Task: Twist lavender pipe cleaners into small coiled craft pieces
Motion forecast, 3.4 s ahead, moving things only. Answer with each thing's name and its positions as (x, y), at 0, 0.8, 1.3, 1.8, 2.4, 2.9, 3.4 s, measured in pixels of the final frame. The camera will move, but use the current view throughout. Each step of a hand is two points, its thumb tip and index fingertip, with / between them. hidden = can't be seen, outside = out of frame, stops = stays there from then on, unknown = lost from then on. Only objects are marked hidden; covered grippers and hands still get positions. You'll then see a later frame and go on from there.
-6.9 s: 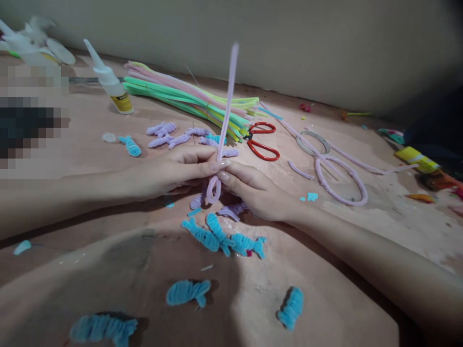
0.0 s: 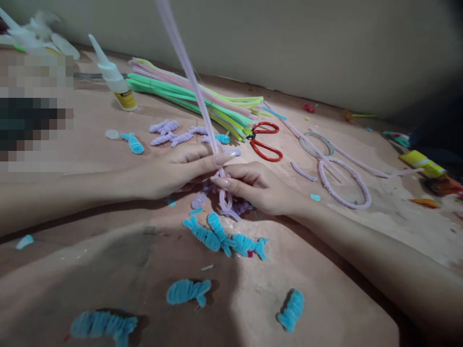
lavender pipe cleaner: (220, 168) (215, 163) (215, 160) (219, 156) (222, 159) stops
right hand: (209, 180)/(226, 200) (213, 163)/(215, 191) (206, 171)/(221, 187) (221, 150)/(222, 167) (226, 141)/(229, 157) (223, 154)/(226, 148) (227, 141)/(230, 160)

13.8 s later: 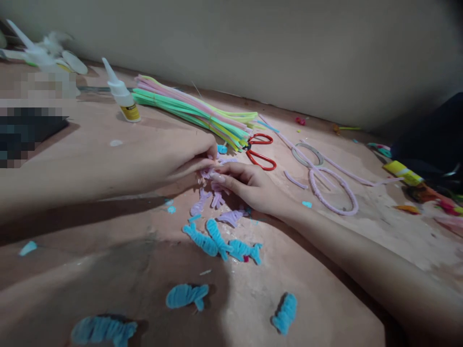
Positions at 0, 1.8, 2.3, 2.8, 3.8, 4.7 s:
lavender pipe cleaner: (211, 173) (214, 175) (217, 170) (216, 170) (214, 163) (219, 160)
left hand: (215, 160)/(206, 169) (211, 184)/(198, 180) (225, 173)/(209, 184) (224, 163)/(215, 177) (217, 151)/(198, 170) (218, 151)/(201, 166)
right hand: (211, 177)/(205, 183) (212, 177)/(204, 182) (210, 177)/(212, 184) (214, 170)/(213, 180) (216, 161)/(213, 173) (223, 156)/(222, 149)

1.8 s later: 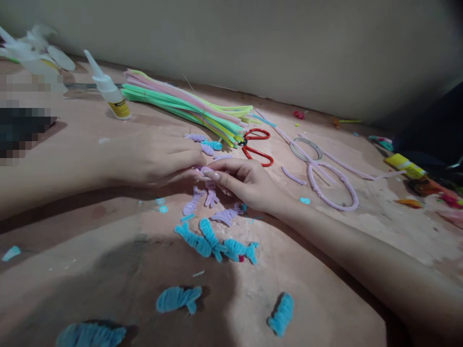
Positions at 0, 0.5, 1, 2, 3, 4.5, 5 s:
lavender pipe cleaner: (207, 173) (209, 167) (208, 167) (206, 160) (212, 157) (215, 168) (219, 168)
left hand: (203, 182)/(192, 178) (218, 170)/(201, 182) (216, 159)/(209, 175) (208, 147)/(190, 168) (210, 147)/(193, 163) (214, 173)/(207, 173) (227, 175)/(213, 177)
right hand: (203, 174)/(197, 180) (201, 174)/(205, 182) (205, 167)/(206, 177) (207, 158)/(206, 171) (215, 152)/(215, 144) (209, 171)/(230, 187) (210, 159)/(230, 180)

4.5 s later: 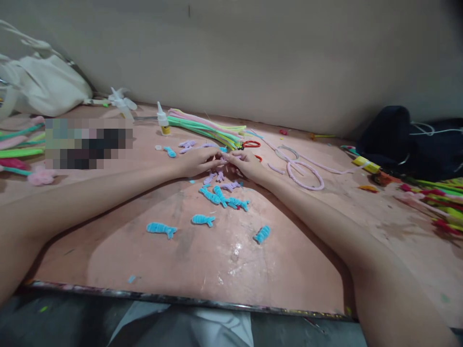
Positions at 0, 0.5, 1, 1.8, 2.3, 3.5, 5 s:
left hand: (223, 162)/(218, 164) (230, 159)/(222, 164) (227, 163)/(224, 169) (229, 158)/(219, 159) (230, 156)/(218, 159) (230, 155)/(221, 164) (225, 157)/(224, 162)
right hand: (221, 152)/(232, 168) (221, 150)/(232, 164) (226, 149)/(234, 164) (224, 148)/(230, 165) (225, 147)/(226, 161) (224, 151)/(230, 170) (225, 152)/(229, 169)

